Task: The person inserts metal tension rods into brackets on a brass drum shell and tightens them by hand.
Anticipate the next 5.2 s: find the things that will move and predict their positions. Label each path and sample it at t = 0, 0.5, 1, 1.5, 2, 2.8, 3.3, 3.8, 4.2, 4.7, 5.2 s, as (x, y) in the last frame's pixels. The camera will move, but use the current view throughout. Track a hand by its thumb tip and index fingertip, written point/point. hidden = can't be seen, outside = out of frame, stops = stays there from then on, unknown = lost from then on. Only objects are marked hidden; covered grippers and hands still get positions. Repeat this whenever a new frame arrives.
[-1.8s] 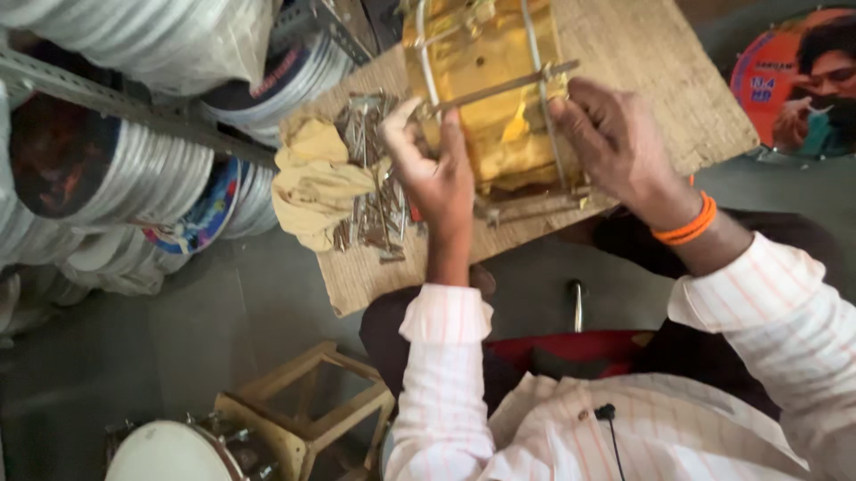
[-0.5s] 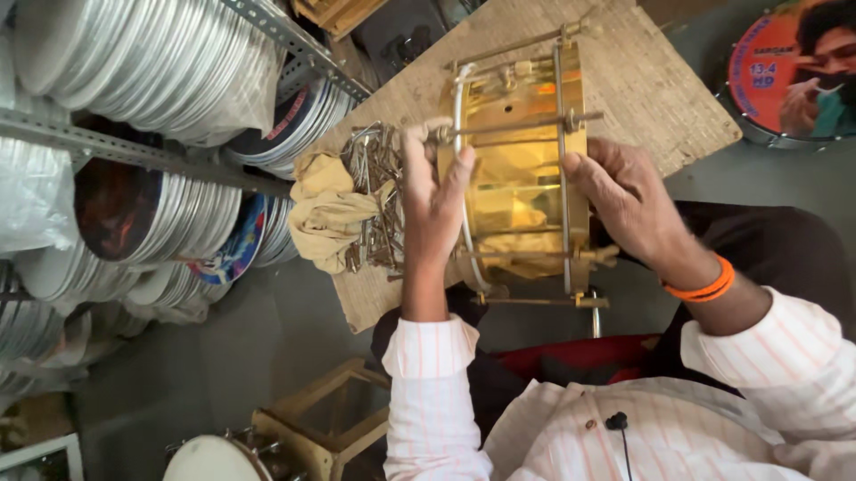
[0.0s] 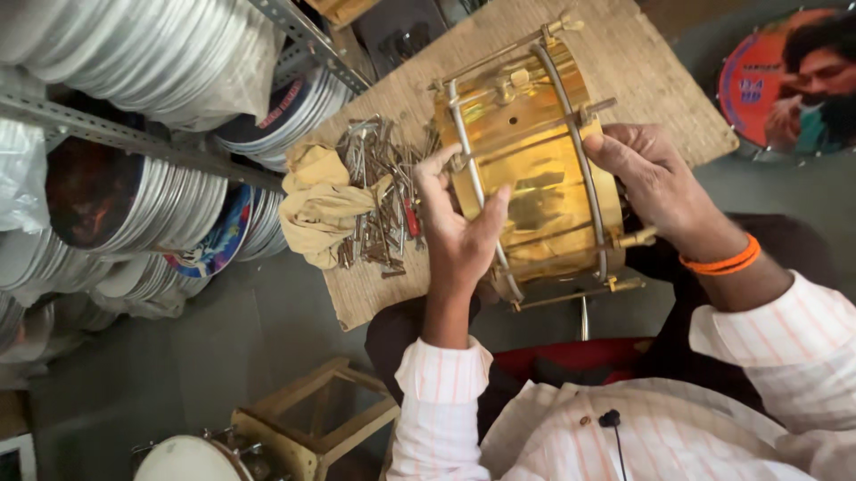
brass drum shell: (532, 171) (521, 159) (519, 143) (519, 148) (510, 159) (522, 153) (500, 137) (507, 126) stops
metal tension rod: (532, 132) (505, 89) (514, 75) (506, 70) hidden hidden (500, 76) stops
brass wing nut: hidden hidden hidden hidden hidden hidden hidden (645, 47) (627, 33) (593, 51) (580, 64)
brass wing nut: (639, 238) (619, 194) (608, 184) (588, 186) stops
left hand: (505, 189)/(460, 151) (473, 132)/(424, 102) (446, 128)/(431, 92) (475, 125)/(430, 87) (471, 123)/(426, 82) (566, 171)/(479, 86) (559, 168)/(530, 91) (557, 174)/(568, 113) (553, 176)/(566, 115) (554, 180)/(568, 119) (556, 180)/(570, 123)
right hand: (589, 136)/(594, 175) (602, 185)/(608, 150) (610, 185)/(589, 185) (706, 158)/(695, 82) (456, 142)/(475, 66) (451, 126)/(456, 53) (710, 9)/outside (635, 57)/(610, 44) (624, 40)/(625, 23) (606, 46)/(613, 32) (596, 51)/(607, 37)

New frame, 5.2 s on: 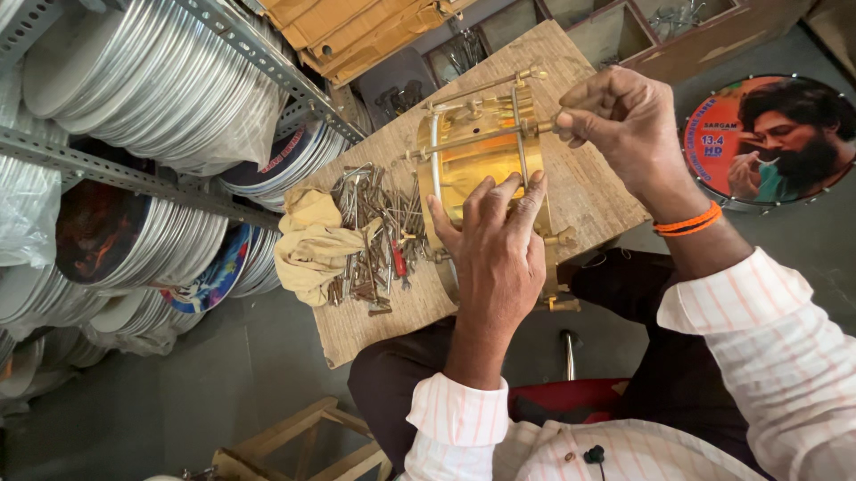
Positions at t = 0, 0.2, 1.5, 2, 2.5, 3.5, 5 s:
brass drum shell: (484, 176) (491, 184) (484, 200) (483, 211) (479, 216) (485, 201) (496, 189)
metal tension rod: (479, 138) (479, 138) (472, 140) (445, 150) (443, 149) (482, 139) (492, 139)
brass wing nut: (551, 127) (561, 124) hidden hidden hidden hidden (610, 229)
left hand: (530, 228)/(541, 178) (502, 200)/(504, 161) (455, 190)/(403, 147) (453, 193)/(402, 155) (451, 192)/(401, 149) (448, 187)/(411, 143) (455, 192)/(424, 143)
right hand: (564, 116)/(573, 105) (571, 116)/(581, 106) (531, 116)/(536, 112) (460, 152)/(469, 142) (474, 151)/(466, 129) (668, 249)/(652, 241) (608, 236)/(592, 221)

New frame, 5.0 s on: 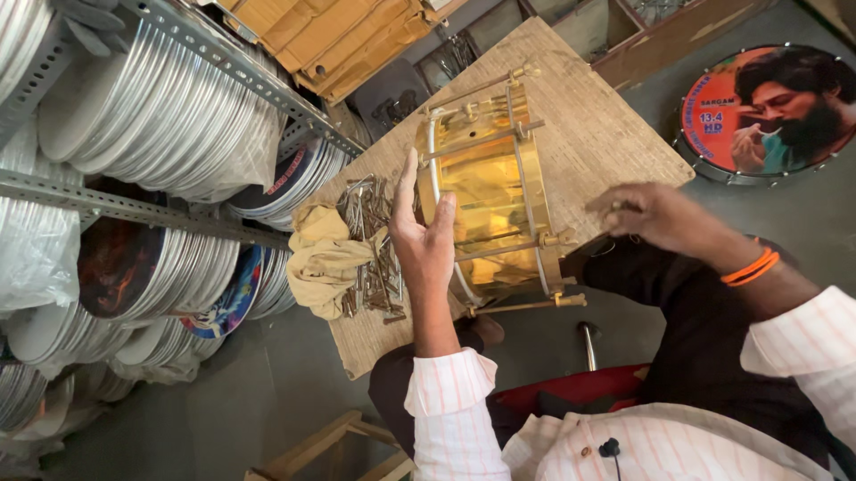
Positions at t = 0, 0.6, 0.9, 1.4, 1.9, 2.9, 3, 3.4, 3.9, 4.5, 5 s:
brass wing nut: (610, 218) (573, 114) (563, 109) (555, 118) stops
right hand: (608, 225)/(591, 211) (585, 103)/(584, 90) (579, 97)/(585, 86) (571, 114)/(583, 100) (563, 111)/(564, 110) (578, 120)/(566, 107) (567, 127)/(561, 109) (563, 119)/(558, 105) (581, 129)/(572, 111) (563, 146)/(567, 98) (566, 159)/(566, 101)

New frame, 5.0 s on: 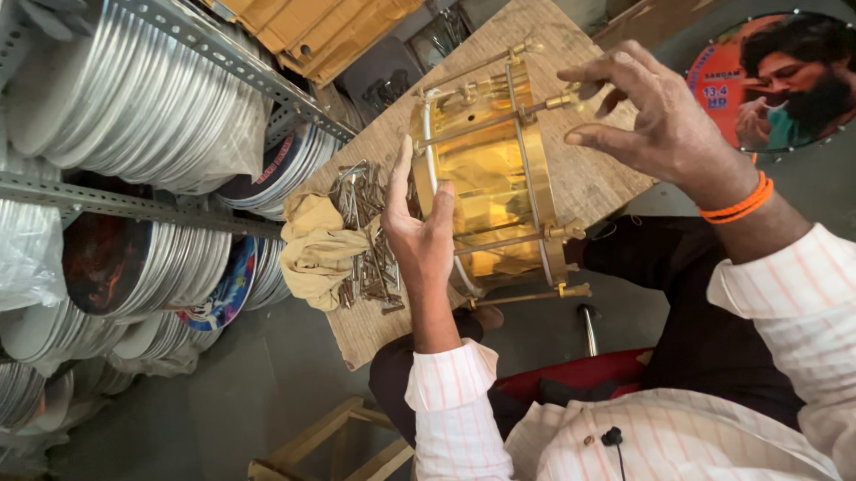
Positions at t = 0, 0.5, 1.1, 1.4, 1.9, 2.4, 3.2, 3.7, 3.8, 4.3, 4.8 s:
brass wing nut: (564, 100) (559, 111) (560, 104) (559, 105) (561, 112) (562, 111) (566, 113) (558, 111) (559, 111) (555, 116) (563, 110)
right hand: (573, 143)/(572, 79) (608, 71)/(585, 67) (638, 98)/(566, 87) (609, 90)/(559, 85) (564, 100)/(578, 131) (566, 94)/(575, 116) (584, 113)/(583, 87) (610, 91)/(587, 82) (612, 110)/(572, 112) (615, 120)/(566, 128) (617, 128)/(568, 110)

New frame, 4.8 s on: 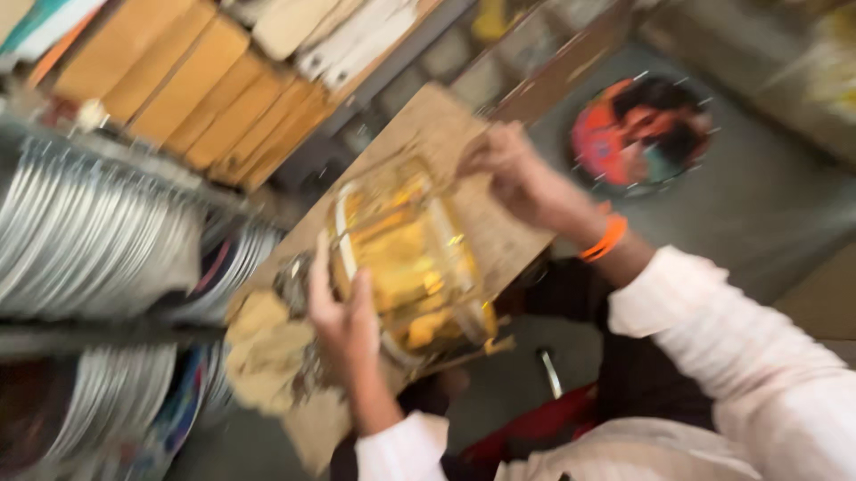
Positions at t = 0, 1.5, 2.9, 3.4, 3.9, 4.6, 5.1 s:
metal tension rod: (399, 210) (379, 219) (381, 223) (382, 221) (386, 223) (381, 224) (372, 225)
brass wing nut: (455, 183) (426, 198) (436, 201) (435, 198) (435, 202) (428, 200) (418, 202)
right hand: (505, 189)/(458, 184) (505, 182)/(465, 162) (505, 196)/(462, 197) (501, 191)/(462, 187) (502, 187)/(464, 180) (504, 192)/(453, 177) (470, 202)/(447, 173)

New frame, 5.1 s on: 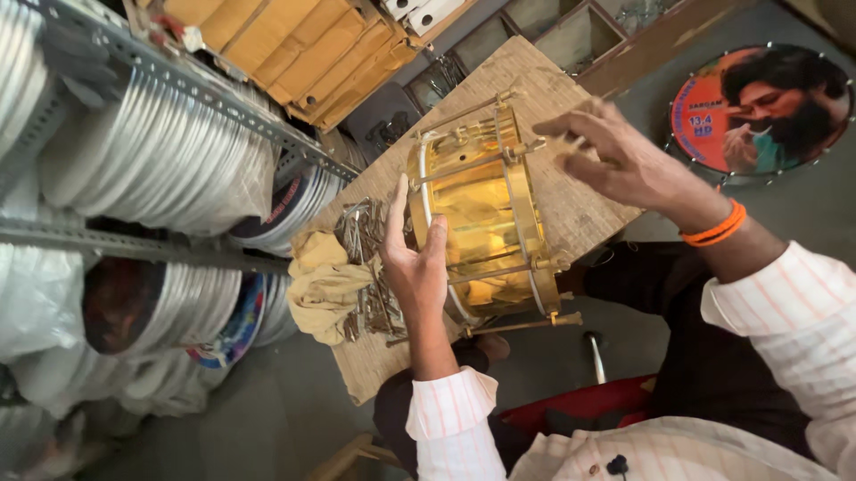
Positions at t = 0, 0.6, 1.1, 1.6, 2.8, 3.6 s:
brass drum shell: (481, 216) (479, 209) (486, 192) (484, 210) (462, 201) (473, 177)
metal tension rod: (471, 164) (437, 157) (437, 157) (437, 157) hidden hidden
brass wing nut: (531, 146) (490, 144) (490, 144) (490, 144) hidden hidden
left hand: (439, 218)/(404, 177) (433, 193)/(399, 153) (438, 163)/(399, 133) (433, 185)/(411, 158) (435, 225)/(402, 209) (425, 176)/(406, 182)
right hand: (561, 165)/(541, 130) (511, 159)/(539, 164) (531, 137)/(506, 127) (507, 154)/(503, 139) (530, 159)/(512, 159) (506, 183)/(503, 175)

